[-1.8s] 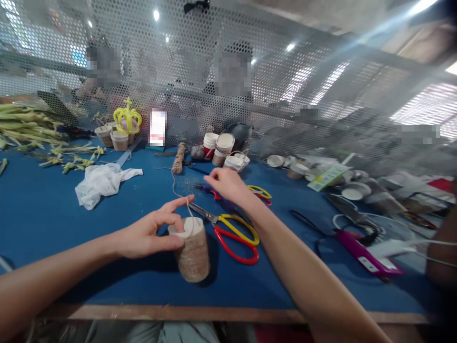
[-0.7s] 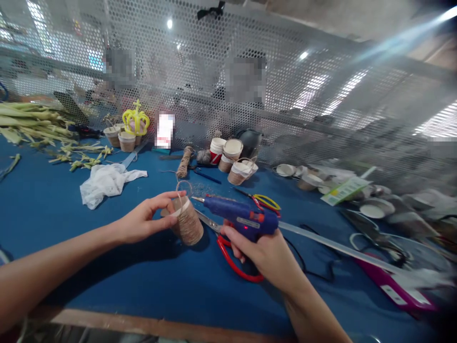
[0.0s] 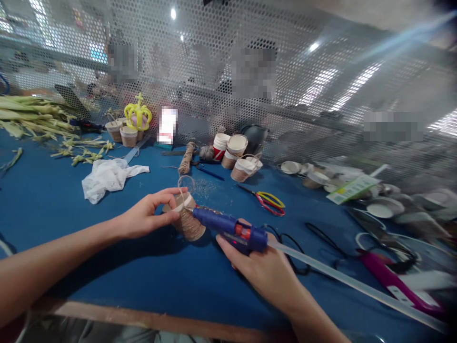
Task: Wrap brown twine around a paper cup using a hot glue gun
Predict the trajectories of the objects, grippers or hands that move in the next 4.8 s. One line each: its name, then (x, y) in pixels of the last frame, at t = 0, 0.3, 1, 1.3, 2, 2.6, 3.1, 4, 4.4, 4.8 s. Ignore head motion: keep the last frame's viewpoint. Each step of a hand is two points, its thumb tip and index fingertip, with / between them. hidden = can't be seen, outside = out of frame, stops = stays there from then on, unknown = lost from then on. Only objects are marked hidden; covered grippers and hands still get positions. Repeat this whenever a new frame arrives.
blue hot glue gun: (232, 231) (229, 232) (232, 230) (235, 228) (234, 229) (230, 233) (237, 224) (235, 228) (237, 228) (240, 221)
right hand: (222, 237)/(216, 238) (233, 250)/(219, 238) (224, 241)/(214, 238) (224, 232)/(217, 239) (228, 232)/(221, 241) (220, 239)/(214, 239) (238, 235)/(219, 233) (228, 240)/(219, 240) (228, 236)/(219, 240) (231, 228)/(226, 243)

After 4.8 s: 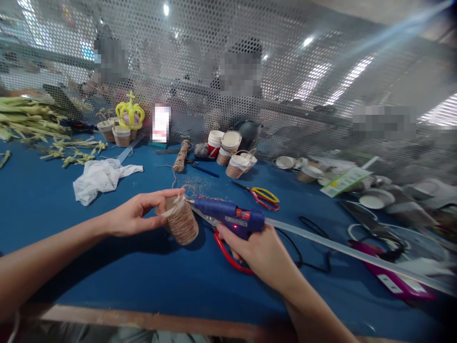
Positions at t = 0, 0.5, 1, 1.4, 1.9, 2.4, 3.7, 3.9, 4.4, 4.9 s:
blue hot glue gun: (231, 216) (231, 217) (232, 218) (232, 221) (232, 221) (229, 225) (229, 216) (228, 213) (230, 222) (221, 230)
right hand: (222, 224)/(218, 240) (221, 226)/(220, 244) (225, 236)/(214, 236) (219, 231)/(218, 241) (225, 242)/(211, 240) (224, 242)/(212, 244) (222, 232)/(215, 238) (219, 223)/(225, 243) (222, 238)/(212, 239) (215, 240)/(205, 247)

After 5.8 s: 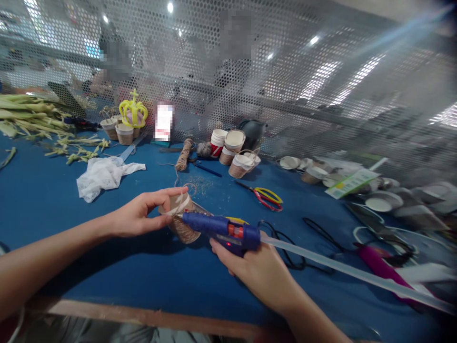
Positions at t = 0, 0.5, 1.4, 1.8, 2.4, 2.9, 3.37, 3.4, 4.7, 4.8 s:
twine-wrapped paper cup: (184, 220) (185, 220) (169, 224) (166, 232) (167, 230) (169, 239) (168, 249) (169, 249) (175, 233) (174, 232)
blue hot glue gun: (224, 231) (237, 217) (232, 189) (224, 190) stops
brown twine strand: (178, 183) (178, 183) (178, 183) (178, 183) (183, 201) (189, 199) (192, 202) (193, 202) (187, 197) (186, 198)
left hand: (173, 217)/(164, 221) (173, 218)/(164, 222) (163, 216)/(151, 217) (162, 224)/(149, 225) (166, 219)/(153, 219) (165, 221)/(153, 220) (160, 224)/(154, 226) (160, 223)/(154, 226) (171, 232)/(169, 223) (176, 234)/(175, 220)
right hand: (212, 245)/(210, 253) (225, 228)/(222, 240) (224, 189)/(224, 197) (213, 187)/(212, 194) (190, 203)/(192, 205) (195, 210)/(199, 219) (194, 215)/(198, 216) (193, 216)/(197, 215) (192, 223)/(190, 229) (190, 220)/(188, 226)

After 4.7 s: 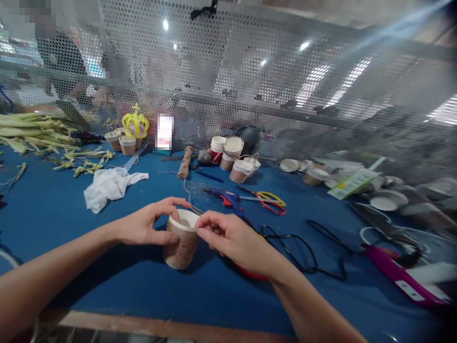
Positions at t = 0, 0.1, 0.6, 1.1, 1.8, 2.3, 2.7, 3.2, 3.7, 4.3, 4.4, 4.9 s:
twine-wrapped paper cup: (181, 241) (181, 240) (175, 241) (174, 243) (181, 231) (178, 235) (183, 220) stops
blue hot glue gun: (228, 197) (228, 197) (228, 197) (228, 197) (228, 197) (224, 197) (235, 184) (226, 223) (217, 227) stops
brown twine strand: (191, 206) (191, 207) (187, 207) (187, 210) (183, 187) stops
left hand: (177, 241)/(176, 231) (182, 242)/(181, 228) (181, 233)/(175, 232) (184, 230)/(178, 236) (179, 220)/(172, 225) (174, 227)/(165, 231) (174, 217)/(170, 222) (174, 211)/(169, 217) stops
right hand: (198, 230)/(196, 236) (196, 228)/(194, 234) (193, 225)/(187, 225) (188, 226)/(183, 233) (228, 201)/(232, 206) (227, 203)/(228, 201) (233, 197)/(233, 196) (218, 228)/(215, 227) (221, 240)/(210, 236) stops

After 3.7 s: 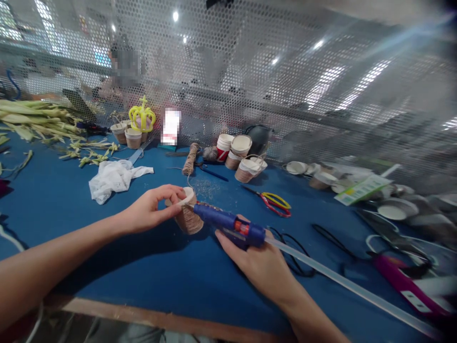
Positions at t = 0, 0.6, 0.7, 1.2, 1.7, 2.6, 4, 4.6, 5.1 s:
blue hot glue gun: (231, 225) (233, 224) (232, 227) (233, 224) (232, 227) (234, 224) (235, 225) (240, 220) (241, 221)
right hand: (226, 238)/(215, 233) (230, 236)/(215, 231) (226, 238)/(214, 232) (229, 236)/(214, 231) (231, 239)/(211, 234) (228, 236)/(214, 229) (235, 237)/(216, 231) (238, 230)/(219, 224) (234, 230)/(221, 226)

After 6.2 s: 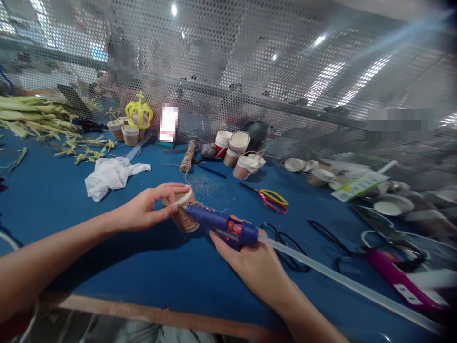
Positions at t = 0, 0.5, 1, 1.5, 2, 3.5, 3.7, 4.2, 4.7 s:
twine-wrapped paper cup: (185, 212) (186, 212) (186, 212) (186, 211) (185, 211) (185, 214) (185, 215) (184, 228) (183, 234)
blue hot glue gun: (224, 226) (233, 217) (233, 212) (232, 221) (224, 225) (236, 187) (232, 187) stops
brown twine strand: (187, 180) (187, 180) (187, 180) (187, 180) (187, 180) (187, 180) (187, 180) (202, 192) (201, 195)
left hand: (178, 207)/(170, 213) (178, 208)/(168, 214) (178, 208)/(170, 214) (178, 208)/(168, 214) (177, 208)/(169, 213) (178, 207)/(167, 213) (178, 207)/(167, 213) (182, 213)/(173, 220) (184, 216)/(174, 223)
right hand: (229, 238)/(207, 232) (233, 226)/(216, 222) (234, 225)/(218, 219) (232, 231)/(216, 229) (225, 238)/(206, 231) (227, 186)/(228, 189) (219, 190)/(223, 195) (203, 208)/(201, 215) (207, 213)/(208, 225)

